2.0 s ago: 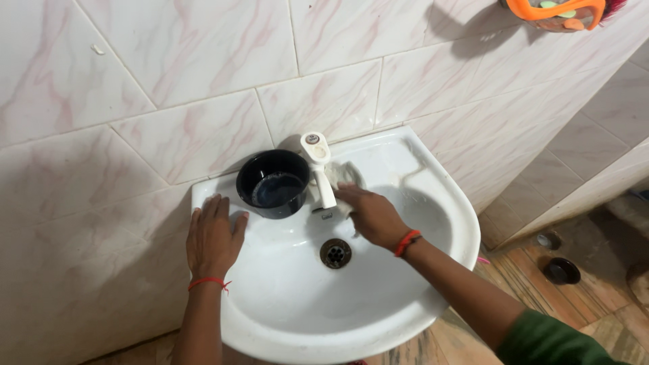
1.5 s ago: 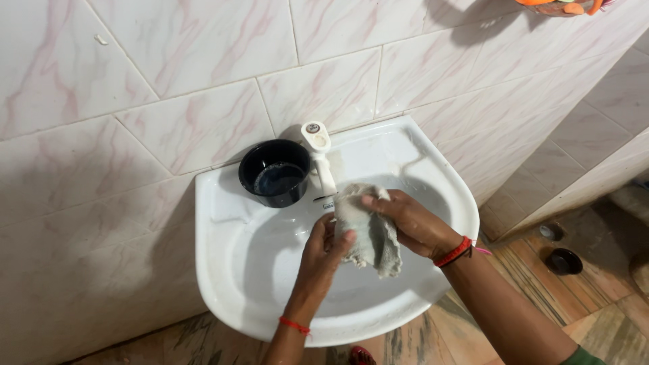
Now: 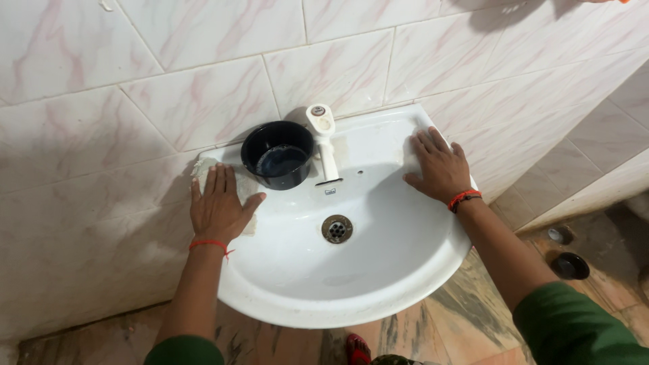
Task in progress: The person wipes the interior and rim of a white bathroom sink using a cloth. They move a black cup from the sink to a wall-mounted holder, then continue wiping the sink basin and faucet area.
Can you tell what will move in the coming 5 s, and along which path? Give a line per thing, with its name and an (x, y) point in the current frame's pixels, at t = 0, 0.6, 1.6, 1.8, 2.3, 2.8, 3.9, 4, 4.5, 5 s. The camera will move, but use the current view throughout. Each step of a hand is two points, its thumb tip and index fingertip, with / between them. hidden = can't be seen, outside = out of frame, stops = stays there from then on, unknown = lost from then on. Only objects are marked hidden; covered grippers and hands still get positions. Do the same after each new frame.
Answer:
grey-white wiping cloth: (225, 191) (222, 191) (228, 200) (226, 206) (218, 212) (244, 273) (306, 286) (315, 286) (326, 280) (399, 266)
left hand: (260, 195)/(227, 166) (242, 202)/(215, 175) (242, 224)/(220, 183) (239, 240)/(219, 197) (234, 243)/(211, 206) (283, 299)/(263, 263) (347, 288)/(317, 255) (356, 289)/(328, 258) (364, 281)/(334, 253) (442, 272)/(418, 236)
right hand: (407, 180)/(415, 139) (406, 179)/(413, 142) (408, 176)/(415, 140) (410, 176)/(416, 142) (418, 177)/(426, 137) (421, 196)/(429, 151) (363, 290)/(367, 241) (359, 289)/(356, 243) (395, 264)/(395, 220) (425, 227)/(424, 187)

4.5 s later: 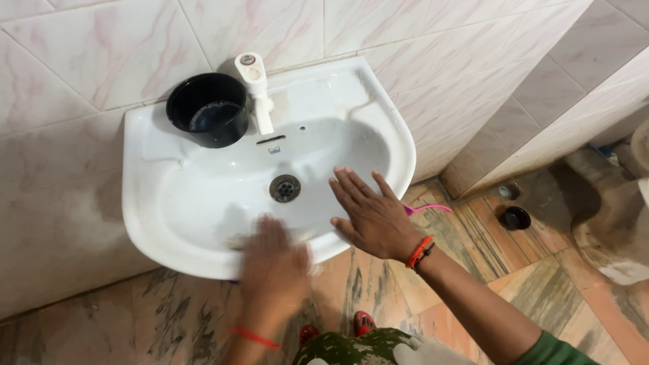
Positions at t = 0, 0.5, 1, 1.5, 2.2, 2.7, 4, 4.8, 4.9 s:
grey-white wiping cloth: (269, 241) (342, 223) (371, 211) (289, 247) (268, 250) (188, 222) (165, 180) (149, 184) (150, 180)
left hand: (306, 239)/(278, 215) (382, 225)/(360, 193) (407, 221)/(373, 176) (294, 247)/(268, 215) (273, 248)/(247, 219) (209, 233)/(179, 202) (153, 179)/(146, 166) (168, 203)/(146, 185) (163, 195)/(149, 187)
right hand: (336, 220)/(337, 178) (368, 185)/(367, 147) (376, 175)/(368, 138) (372, 179)/(369, 141) (301, 242)/(297, 201) (271, 255)/(282, 214) (217, 297)/(227, 238) (245, 282)/(258, 227) (275, 263)/(290, 213)

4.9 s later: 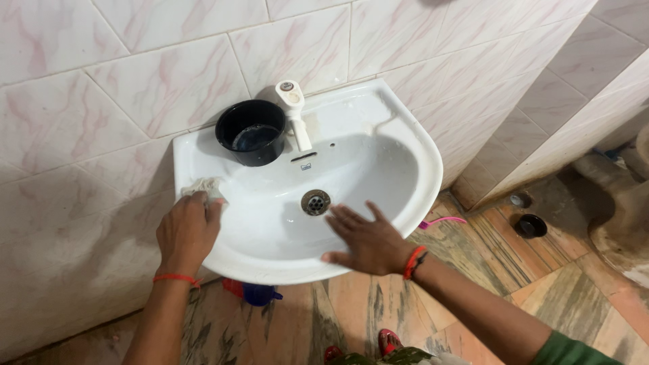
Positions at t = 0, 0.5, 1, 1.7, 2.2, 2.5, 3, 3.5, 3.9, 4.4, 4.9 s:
grey-white wiping cloth: (204, 193) (216, 196) (214, 200) (215, 173) (216, 194) (216, 178) (213, 177) (219, 172) (209, 176) (204, 180) (203, 186)
left hand: (216, 205)/(202, 199) (231, 201)/(205, 174) (226, 214)/(201, 184) (224, 177)/(206, 152) (237, 209)/(213, 177) (231, 187)/(212, 162) (235, 173)/(214, 157) (255, 180)/(218, 146) (249, 175)/(217, 149) (239, 187)/(216, 152) (228, 204)/(214, 170)
right hand: (323, 260)/(329, 216) (386, 198)/(403, 158) (390, 177)/(406, 134) (398, 171)/(405, 125) (396, 163)/(394, 118) (392, 159)/(388, 119) (372, 150)/(370, 109) (369, 152)/(364, 108) (369, 153)/(365, 108) (361, 154)/(363, 104) (362, 152)/(363, 103)

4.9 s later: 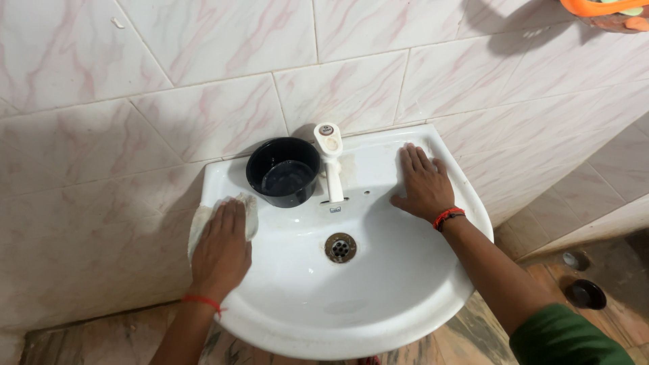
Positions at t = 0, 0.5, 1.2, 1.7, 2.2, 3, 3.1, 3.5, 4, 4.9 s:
grey-white wiping cloth: (223, 218) (212, 248) (277, 262) (371, 304) (296, 257) (360, 279) (386, 287) (376, 284) (361, 249) (375, 276)
left hand: (245, 239)/(237, 202) (247, 279)/(252, 249) (305, 297)/(298, 264) (366, 327)/(373, 298) (325, 298)/(308, 255) (395, 312)/(374, 274) (397, 308)/(391, 285) (367, 275)/(373, 273) (347, 243)/(347, 240) (256, 216)/(255, 208)
right hand: (395, 201)/(405, 149) (393, 200)/(403, 149) (396, 201)/(404, 153) (394, 202)/(403, 153) (395, 200)/(404, 152) (396, 203)/(404, 152) (395, 202)/(404, 152) (392, 203)/(402, 156) (360, 256)/(354, 243) (369, 269)/(363, 266)

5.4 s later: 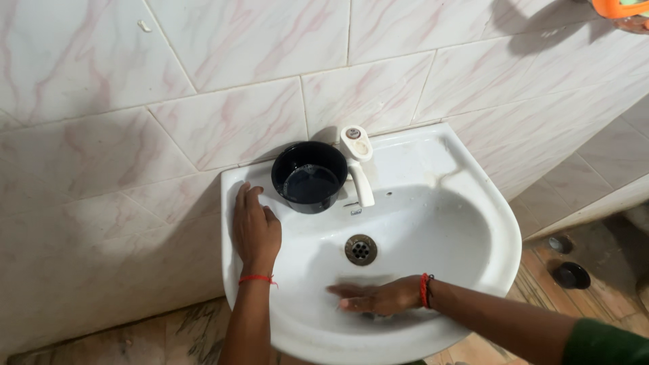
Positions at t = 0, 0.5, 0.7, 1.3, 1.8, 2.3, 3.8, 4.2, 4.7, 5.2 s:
grey-white wiping cloth: (371, 306) (426, 263) (355, 307) (401, 279) (407, 242) (360, 266) (396, 266) (399, 238) (364, 282) (421, 257)
left hand: (263, 209)/(259, 191) (260, 209)/(256, 186) (259, 204)/(257, 187) (259, 196)/(259, 184) (265, 196)/(257, 174) (280, 191)/(255, 165) stops
right hand: (345, 305)/(336, 289) (405, 295)/(408, 270) (366, 323)/(351, 303) (390, 299)/(381, 274) (380, 271)/(383, 231) (360, 291)/(347, 262) (403, 255)/(396, 242) (404, 259)/(391, 244) (349, 310)/(346, 283) (396, 288)/(394, 254)

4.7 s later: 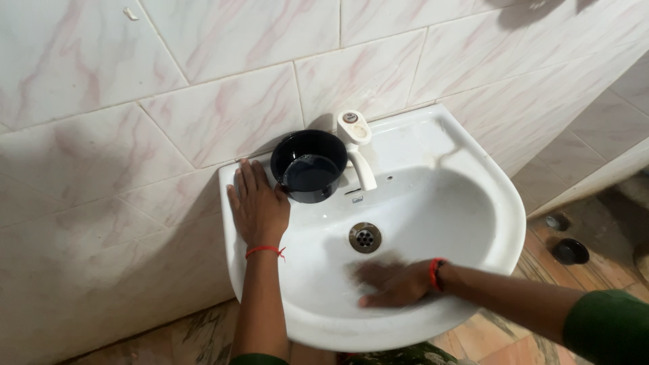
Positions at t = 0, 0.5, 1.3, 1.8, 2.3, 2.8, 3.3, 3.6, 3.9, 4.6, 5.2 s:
grey-white wiping cloth: (373, 274) (427, 245) (336, 285) (352, 244) (405, 283) (437, 227) (416, 156) (433, 138) (438, 156) (436, 143) (443, 151)
right hand: (362, 303)/(355, 278) (405, 277)/(400, 244) (343, 306)/(333, 279) (364, 263)/(345, 239) (423, 286)/(403, 287) (442, 209)/(435, 213) (377, 166)/(374, 145) (403, 165)/(408, 138) (426, 192)/(432, 151) (428, 181)/(422, 138) (439, 124)/(424, 129)

